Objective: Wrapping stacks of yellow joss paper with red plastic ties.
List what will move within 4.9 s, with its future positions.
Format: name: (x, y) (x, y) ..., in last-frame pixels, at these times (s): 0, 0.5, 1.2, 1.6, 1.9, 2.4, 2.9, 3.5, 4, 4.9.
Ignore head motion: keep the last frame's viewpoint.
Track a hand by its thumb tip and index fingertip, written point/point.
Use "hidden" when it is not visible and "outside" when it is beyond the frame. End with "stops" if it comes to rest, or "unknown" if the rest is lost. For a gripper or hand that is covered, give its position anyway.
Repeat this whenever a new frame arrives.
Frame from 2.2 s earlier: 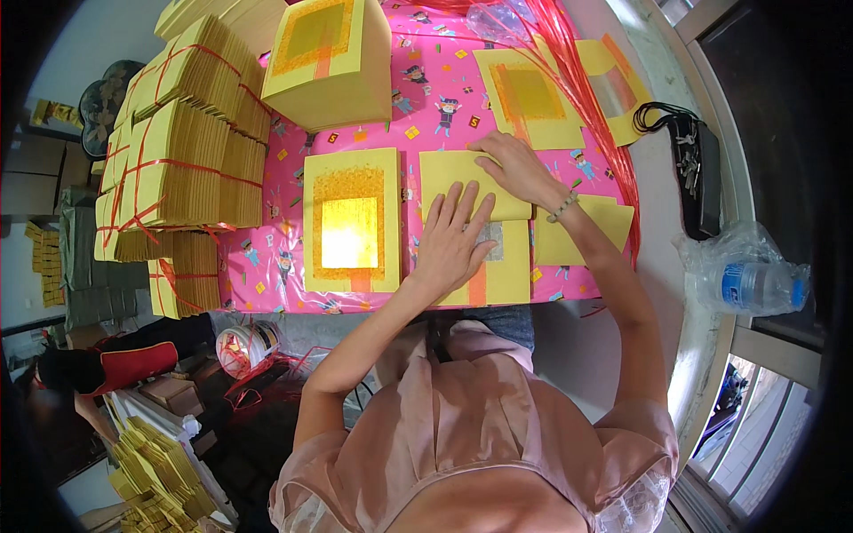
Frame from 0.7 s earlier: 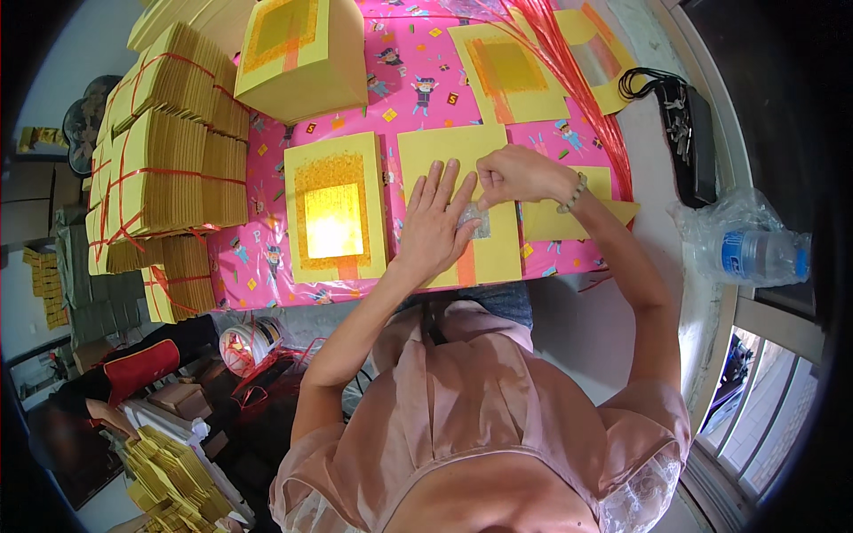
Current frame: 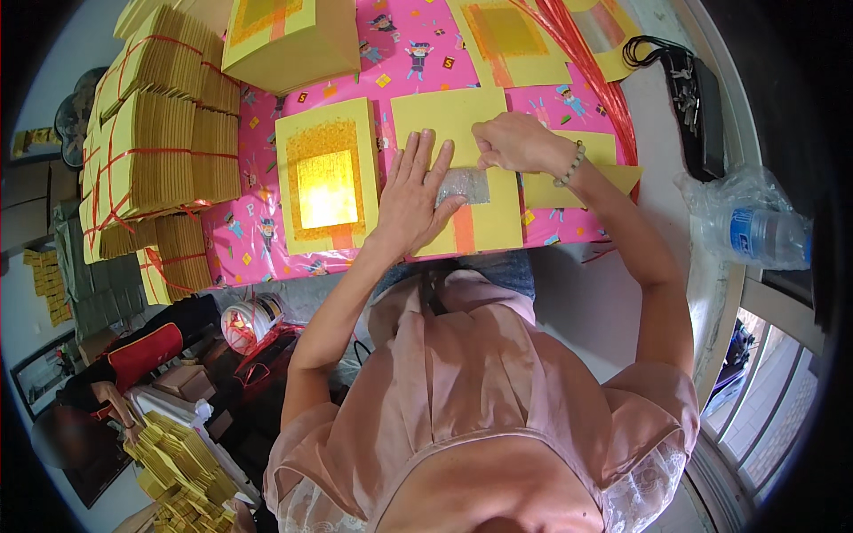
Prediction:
yellow joss paper with silver foil: (450, 128) (450, 129) (467, 116) (499, 147) (529, 167) (672, 227) (633, 249) (575, 169) stops
yellow joss paper with silver foil: (576, 173) (576, 173) (576, 173) (576, 173) (576, 173) (566, 201) (565, 166) hidden hidden hidden
left hand: (463, 198)/(450, 143) (460, 176)/(450, 129) (425, 148)/(450, 111) (457, 187)/(432, 151) (471, 178)/(418, 121) (516, 272)/(555, 232) (540, 185)/(538, 148) (513, 153)/(521, 110) (533, 205)/(552, 174) (530, 201)/(550, 181)
right hand: (483, 167)/(494, 150) (483, 160)/(487, 134) (511, 107)/(501, 104) (547, 152)/(537, 114) (571, 166)/(564, 128) (673, 250)/(668, 215) (651, 245)/(644, 211) (601, 165)/(600, 149) (595, 161)/(597, 146) (594, 163)/(604, 150)

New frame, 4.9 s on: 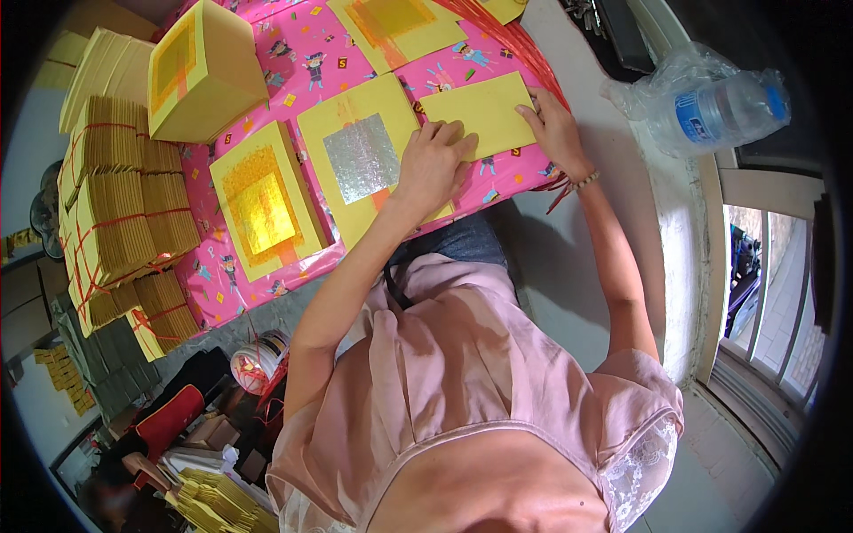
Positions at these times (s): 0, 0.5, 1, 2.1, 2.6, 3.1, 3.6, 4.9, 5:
left hand: (461, 167)/(473, 141) (468, 166)/(472, 141) (371, 206)/(319, 172) (403, 234)/(332, 190) (406, 235)/(335, 192) (408, 234)/(335, 191) (407, 239)/(394, 212) (396, 230)/(395, 221) (396, 230)/(394, 221)
right hand: (520, 109)/(527, 93) (482, 134)/(481, 95) (484, 149)/(483, 112) (455, 216)/(457, 176) (457, 229)/(460, 186) (467, 209)/(468, 179) (457, 146)/(460, 138) (460, 213)/(434, 166) (460, 213)/(434, 166)

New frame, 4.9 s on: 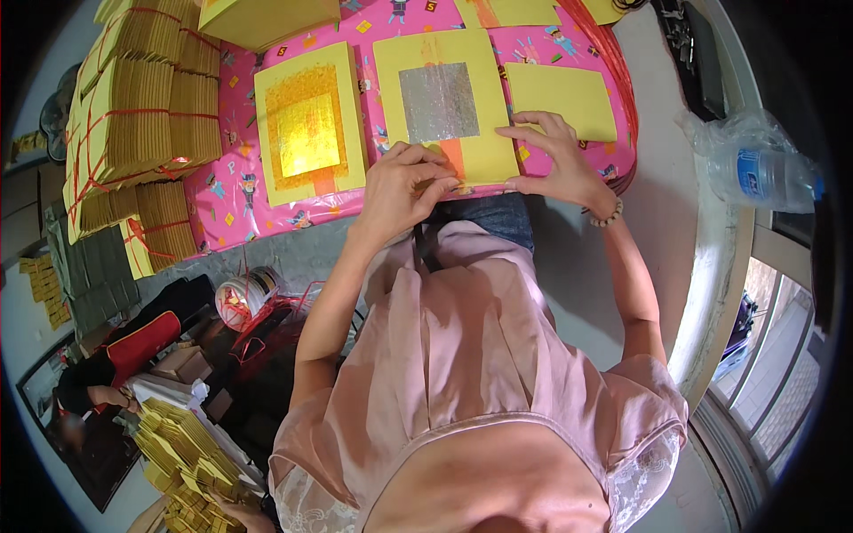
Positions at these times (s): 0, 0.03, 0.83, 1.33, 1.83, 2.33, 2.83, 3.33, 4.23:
yellow joss paper with silver foil: (439, 105) (438, 105) (440, 94) (441, 63) stops
left hand: (449, 184)/(449, 175) (449, 184)/(449, 174) (443, 166)/(448, 149) (469, 143)/(465, 88) (471, 124)/(458, 67) (471, 122)/(459, 68) (472, 123)/(459, 69) (470, 124)/(461, 71) (475, 131)/(459, 73)
right hand: (514, 185)/(502, 132) (514, 185)/(502, 131) (497, 143)/(494, 132) (477, 39)/(483, 38) (461, 30)/(464, 25) (440, 40)/(441, 37) (436, 43)/(432, 35) (438, 45)/(433, 37) (480, 97)/(486, 85)

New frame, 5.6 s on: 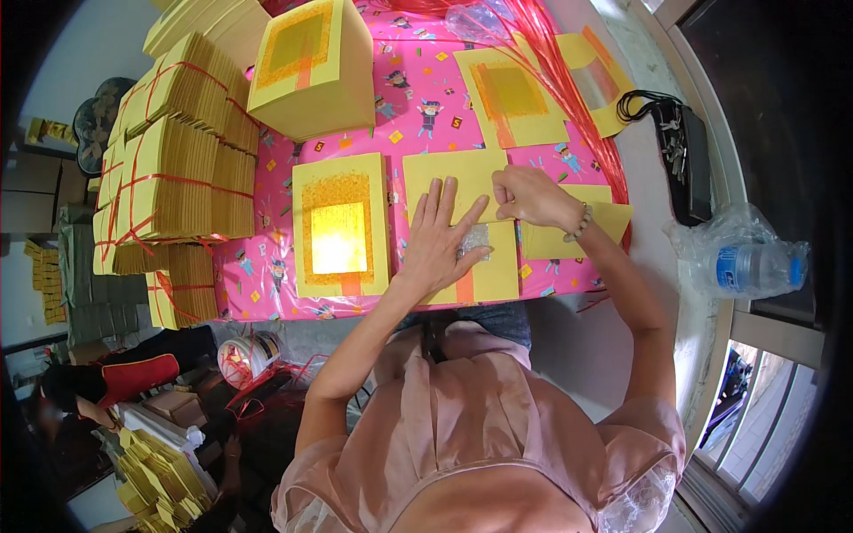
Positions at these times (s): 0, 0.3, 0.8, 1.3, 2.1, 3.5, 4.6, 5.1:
yellow joss paper with silver foil: (457, 188) (458, 187) (458, 187) (457, 188) (456, 188) (438, 172) (567, 215) (561, 209)
left hand: (486, 248)/(484, 197) (485, 253)/(490, 204) (487, 258)/(491, 210) (487, 258)/(487, 206) (476, 258)/(467, 202) (418, 203)/(388, 175) (541, 240)/(525, 217) (537, 232)/(518, 199)
right hand: (500, 217)/(508, 200) (502, 212)/(506, 199) (502, 210)/(504, 198) (503, 211)/(504, 199) (497, 225)/(503, 209) (492, 219)/(503, 198) (594, 236)/(601, 224) (590, 222)/(600, 213)

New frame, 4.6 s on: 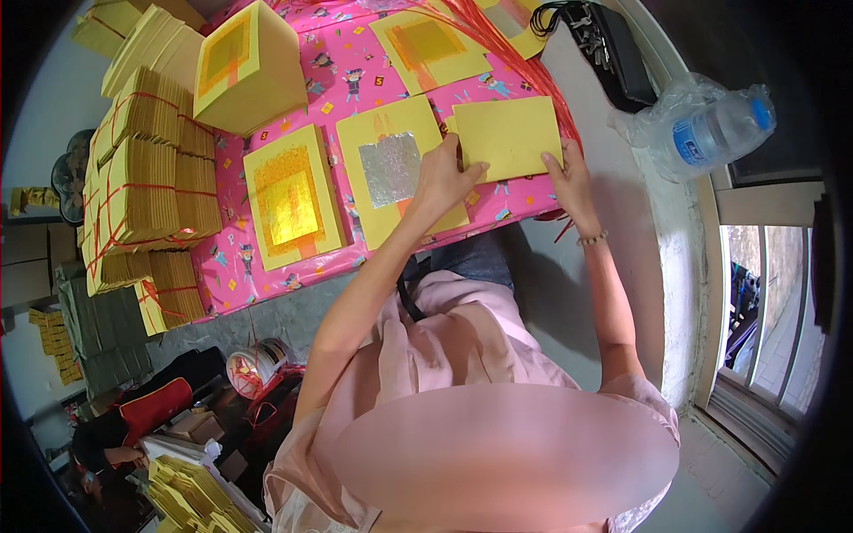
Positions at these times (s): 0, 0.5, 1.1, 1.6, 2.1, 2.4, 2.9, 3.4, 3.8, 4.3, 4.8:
left hand: (484, 167)/(463, 150) (483, 163)/(456, 138) (486, 166)/(458, 134) (483, 168)/(481, 155) (390, 181)/(389, 169) (383, 230)/(355, 199) (394, 237)/(359, 210) (401, 246)/(370, 208) (401, 247)/(395, 223) (397, 240)/(393, 231) (397, 238)/(393, 231)
right hand: (544, 155)/(550, 143) (538, 144)/(547, 135) (515, 138)/(531, 103) (505, 144)/(510, 110) (499, 147)/(501, 116) (475, 203)/(479, 185) (458, 222)/(467, 195) (458, 222)/(459, 188) (453, 232)/(443, 210) (451, 221)/(452, 213) (453, 218)/(450, 212)

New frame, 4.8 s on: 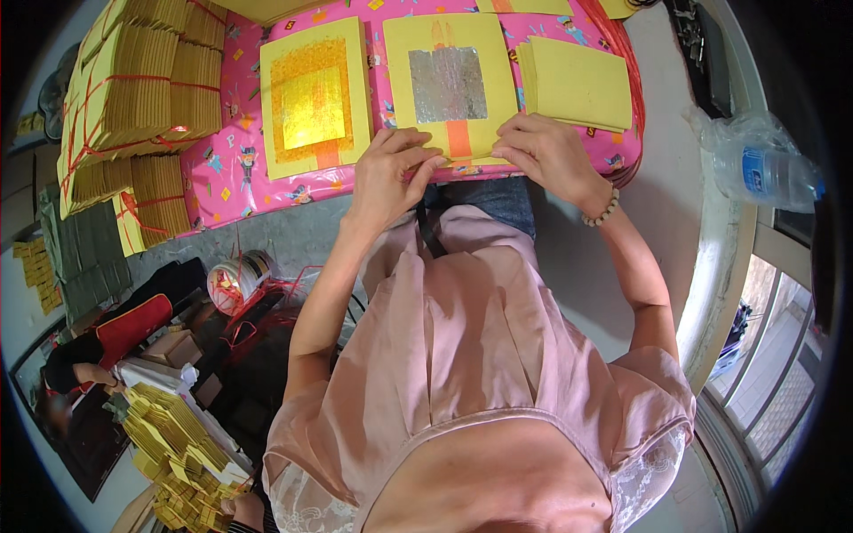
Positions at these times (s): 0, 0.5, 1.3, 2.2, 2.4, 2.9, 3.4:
yellow joss paper with silver foil: (448, 87) (448, 81) (450, 48) stops
left hand: (437, 162)/(433, 153) (436, 149)/(431, 142) (477, 110)/(469, 53) (476, 106)/(466, 53) (478, 105)/(467, 55) stops
right hand: (506, 155)/(502, 147) (493, 149)/(488, 134) (466, 19)/(470, 13) (448, 31)/(444, 18) (449, 32)/(444, 17) (481, 79)/(486, 66) (479, 87)/(474, 71)

